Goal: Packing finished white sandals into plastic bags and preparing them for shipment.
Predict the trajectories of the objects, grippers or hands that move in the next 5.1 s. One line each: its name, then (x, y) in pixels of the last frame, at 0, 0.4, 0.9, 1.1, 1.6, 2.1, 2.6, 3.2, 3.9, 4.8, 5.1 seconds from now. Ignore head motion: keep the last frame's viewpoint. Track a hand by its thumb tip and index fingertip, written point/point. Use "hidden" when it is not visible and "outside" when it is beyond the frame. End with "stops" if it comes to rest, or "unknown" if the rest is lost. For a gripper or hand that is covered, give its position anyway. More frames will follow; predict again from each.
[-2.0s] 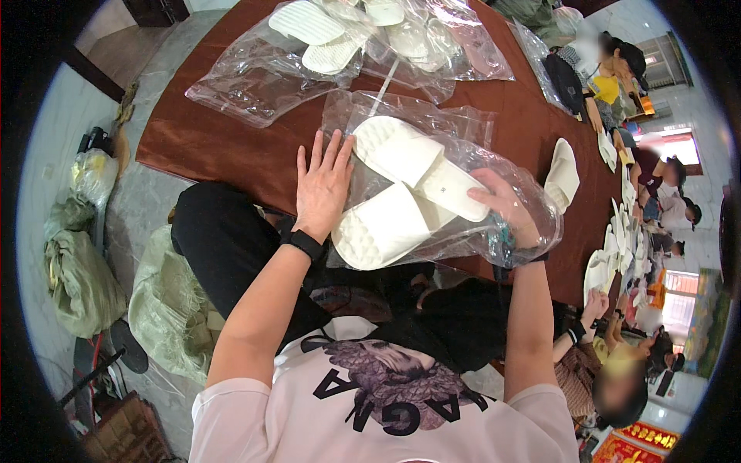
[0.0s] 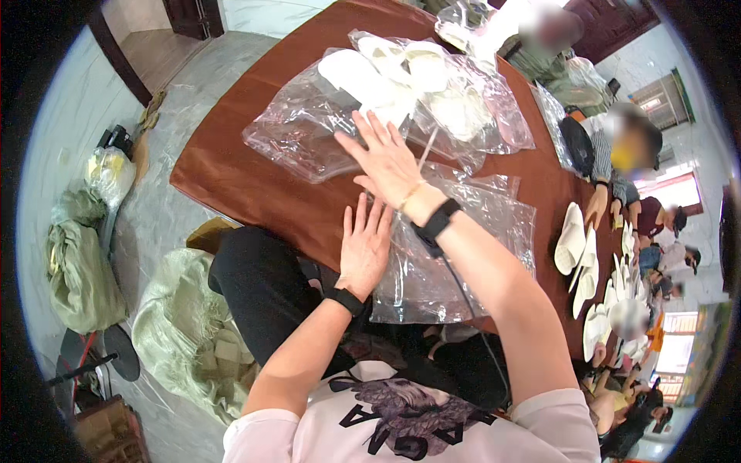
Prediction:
clear plastic bag: (318, 122) (366, 71) (487, 298) (483, 312) (559, 349) (505, 232) (510, 226) (466, 238) (459, 237) (468, 239) (464, 244)
white slide sandal: (357, 79) (341, 112) (459, 309) (453, 316) (496, 367) (491, 267) (483, 259) (437, 267) stops
white slide sandal: (388, 106) (393, 110) (447, 283) (443, 333) (501, 346) (535, 195) (430, 198) (431, 211) stops
left hand: (380, 234)/(383, 203) (383, 226)/(383, 201) (380, 222)/(384, 197) (378, 220)/(380, 194) (364, 203)/(371, 183) (403, 295)/(416, 260) (392, 149)/(386, 135) (383, 229)/(389, 208) (388, 233)/(388, 211) stops
right hand: (365, 166)/(352, 138) (480, 34)/(459, 28) (540, 261)/(536, 257) (541, 270)/(535, 268) (635, 316)/(619, 311) (704, 294)/(694, 223) (628, 271)/(627, 264) (534, 249)/(528, 252) (524, 243)/(528, 241) (547, 241)/(544, 238) (513, 263)/(504, 261)

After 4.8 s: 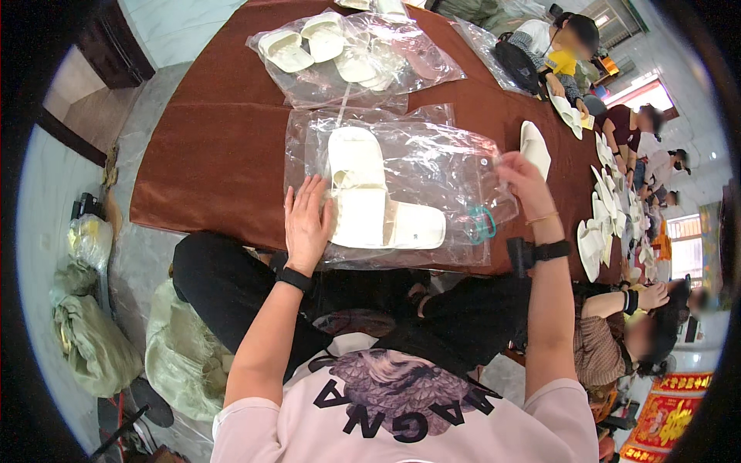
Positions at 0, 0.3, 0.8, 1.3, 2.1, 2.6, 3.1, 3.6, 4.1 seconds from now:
clear plastic bag: (411, 185) (410, 192) (416, 190) (418, 179) (371, 185) stops
white slide sandal: (386, 222) (386, 222) (443, 195) (586, 194) (386, 212) (374, 225) stops
white slide sandal: (357, 166) (357, 166) (386, 173) (524, 162) (418, 151) (418, 151) (418, 151) (411, 157) (409, 158)
teal-handled scissors: (480, 220) (480, 220) (480, 220) (480, 220) (480, 220) (473, 220) (495, 219) (455, 212) (458, 217)
left hand: (327, 201)/(322, 181) (328, 200)/(325, 181) (326, 198)/(325, 182) (326, 197)/(322, 180) (341, 202)/(348, 181) (412, 202)/(407, 182) (409, 188)/(410, 185) stops
right hand: (503, 166)/(500, 164) (470, 198)/(462, 199) (498, 179)/(489, 176) (635, 205)/(626, 198) (426, 216)/(423, 210) (481, 220)/(487, 203) (490, 221)/(498, 205) (450, 216)/(457, 185) (454, 222)/(462, 192)

